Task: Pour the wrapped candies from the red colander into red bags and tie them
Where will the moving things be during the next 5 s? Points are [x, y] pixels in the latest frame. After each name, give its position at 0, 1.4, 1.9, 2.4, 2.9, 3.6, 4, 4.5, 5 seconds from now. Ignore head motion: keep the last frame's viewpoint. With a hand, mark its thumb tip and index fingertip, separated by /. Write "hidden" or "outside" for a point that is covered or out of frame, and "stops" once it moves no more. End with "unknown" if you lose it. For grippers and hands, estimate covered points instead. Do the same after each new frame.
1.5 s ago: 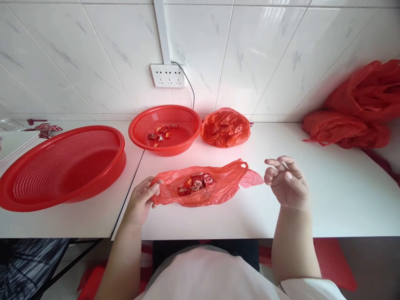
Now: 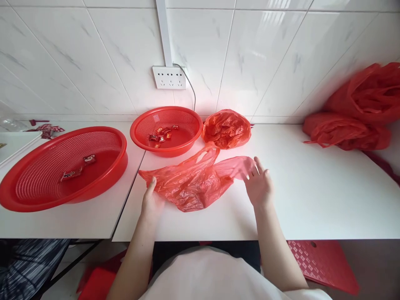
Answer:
red plastic bag with candies: [195, 183] [204, 172] [202, 169] [204, 173] [202, 182] [196, 172] [196, 162] [198, 171] [195, 172]
left hand: [158, 177]/[163, 172] [192, 155]/[201, 156] [188, 154]/[190, 162] [206, 176]/[201, 176] [204, 174]/[204, 178] [196, 160]/[208, 164] [192, 157]/[198, 157] [203, 176]/[201, 173] [202, 174]/[201, 172]
right hand: [264, 168]/[255, 161] [221, 154]/[218, 156] [210, 160]/[205, 160] [216, 160]/[213, 173] [197, 188]/[196, 183] [225, 159]/[225, 157] [229, 161]/[219, 164] [209, 178]/[202, 157] [207, 178]/[201, 159]

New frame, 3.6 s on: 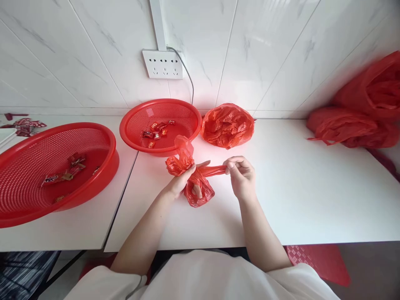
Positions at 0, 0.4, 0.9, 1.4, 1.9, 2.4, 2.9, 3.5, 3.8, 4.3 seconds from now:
red plastic bag with candies: [196, 183] [195, 173] [198, 182] [195, 183] [196, 188] [199, 188] [203, 174] [205, 176] [247, 175] outside
left hand: [195, 164]/[209, 167] [191, 161]/[198, 160] [204, 183]/[202, 180] [202, 180]/[201, 178] [201, 176]/[203, 176] [202, 181]/[205, 180] [187, 162]/[186, 177] [193, 160]/[203, 168] [198, 164]/[199, 169] [200, 170]/[200, 172]
right hand: [229, 164]/[229, 162] [235, 169]/[223, 171] [210, 185]/[202, 161] [208, 184]/[201, 163] [206, 174]/[205, 176] [214, 169]/[215, 168] [270, 153]/[251, 156] [206, 190]/[203, 170] [247, 185]/[241, 174] [281, 151]/[281, 145]

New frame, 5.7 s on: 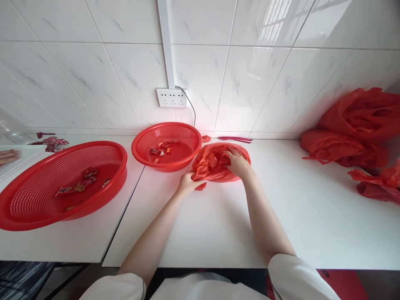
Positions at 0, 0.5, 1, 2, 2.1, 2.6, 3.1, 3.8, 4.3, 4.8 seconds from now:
bundle of red plastic bags: [223, 162] [236, 155] stops
red plastic bag: [205, 167] [192, 176] [205, 175] [204, 195] [204, 192] [205, 211] [192, 198] [190, 198] [193, 197] [199, 192]
left hand: [205, 180]/[201, 178] [179, 167]/[191, 167] [164, 172]/[173, 182] [204, 209]/[203, 195] [203, 207]/[201, 190] [185, 212]/[189, 210] [177, 205]/[179, 201] [174, 199]/[170, 194] [159, 189]/[161, 186] [188, 194]/[188, 190]
right hand: [226, 164]/[222, 151] [219, 156]/[219, 154] [235, 149]/[229, 152] [236, 166]/[229, 153] [237, 166]/[228, 155] [227, 165]/[223, 166] [206, 202]/[207, 202] [217, 199]/[207, 183] [228, 195]/[215, 178] [222, 189]/[233, 197]

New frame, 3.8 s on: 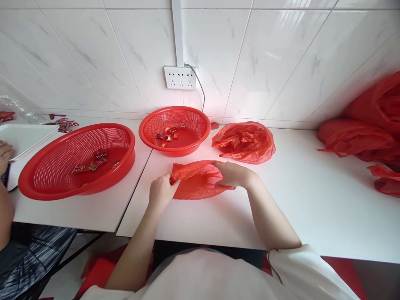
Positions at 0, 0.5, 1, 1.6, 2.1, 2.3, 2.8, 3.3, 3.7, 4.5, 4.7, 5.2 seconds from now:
red plastic colander: [174, 131] [174, 131] [174, 131] [174, 131] [175, 129] [175, 127] [188, 115] [199, 116] [191, 116] [190, 116] [192, 115] [187, 113]
red plastic bag: [197, 180] [201, 179] [208, 174] [201, 179] [198, 175] [205, 172] stops
dark red wrapped candy: hidden hidden hidden hidden hidden hidden hidden hidden [196, 155] [214, 168] stops
left hand: [181, 182]/[176, 176] [166, 171]/[168, 168] [194, 177]/[194, 173] [192, 186]/[190, 169] [170, 146]/[175, 153] [173, 152]/[177, 150] [186, 161]/[191, 157] [190, 164]/[194, 160] [188, 162]/[193, 157] [188, 161]/[192, 156] [189, 162]/[194, 156] [186, 159]/[191, 154]
right hand: [223, 183]/[213, 168] [234, 180]/[222, 164] [229, 174]/[240, 183] [211, 185]/[201, 167] [211, 175]/[204, 165] [211, 165]/[205, 160] [207, 156]/[201, 152] [194, 168]/[193, 149] [199, 167]/[191, 158] [204, 154]/[200, 150] [197, 165]/[197, 151] [204, 153]/[198, 155]

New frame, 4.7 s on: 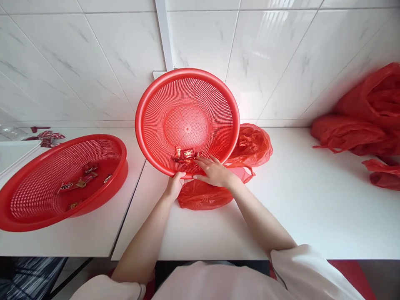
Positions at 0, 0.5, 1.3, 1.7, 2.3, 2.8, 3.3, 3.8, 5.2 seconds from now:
red plastic colander: [187, 124] [180, 122] [195, 125] [208, 129] [185, 122] [197, 126] [180, 123] [175, 123] [186, 129]
orange wrapped candy: [197, 161] [201, 166] [205, 186] [205, 186] [205, 186] [205, 186] [205, 186] [205, 186] hidden
dark brown wrapped candy: hidden [186, 160] [186, 160] [192, 162] [205, 172] [199, 193] stops
red and white wrapped candy: [188, 153] [188, 153] [188, 153] [188, 153] [188, 153] [188, 153] [200, 165] [214, 188] hidden
small dark wrapped candy: hidden [195, 155] [195, 155] [195, 155] [195, 155] [195, 155] [195, 155] [195, 155] [209, 181]
left hand: [186, 172]/[191, 166] [183, 170]/[188, 164] [189, 175]/[192, 166] [194, 178]/[198, 169] [185, 172]/[189, 164] [189, 174]/[192, 167] [183, 170]/[187, 164] [180, 169]/[183, 165] [184, 172]/[189, 168]
right hand: [195, 175]/[194, 160] [203, 164]/[195, 166] [193, 169]/[189, 154] [195, 165]/[192, 164] [205, 168]/[205, 174] [193, 177]/[189, 164] [204, 165]/[197, 162] [213, 171]/[215, 177] [208, 174]/[208, 176]

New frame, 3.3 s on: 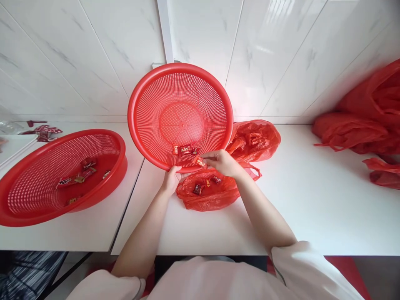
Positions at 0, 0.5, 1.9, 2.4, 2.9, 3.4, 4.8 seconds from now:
red plastic colander: [180, 118] [175, 118] [186, 124] [203, 127] [187, 125] [192, 124] [185, 119]
red and white wrapped candy: [201, 162] [214, 185] hidden hidden hidden hidden hidden
small dark wrapped candy: [196, 151] [196, 151] [209, 178] hidden hidden hidden hidden
red wrapped candy: [186, 149] [186, 149] [186, 149] [196, 162] [202, 162] [216, 181] [216, 181]
gold and red wrapped candy: [176, 149] [176, 149] [176, 149] [176, 149] [176, 149] [176, 149] [208, 162]
left hand: [182, 166]/[187, 160] [180, 165]/[182, 161] [184, 168]/[189, 165] [189, 173]/[194, 169] [184, 168]/[190, 167] [185, 169]/[192, 168] [181, 167]/[186, 163]
right hand: [204, 161]/[197, 158] [213, 168]/[215, 174] [208, 170]/[208, 173] [193, 175]/[191, 158] [203, 166]/[202, 170] unknown

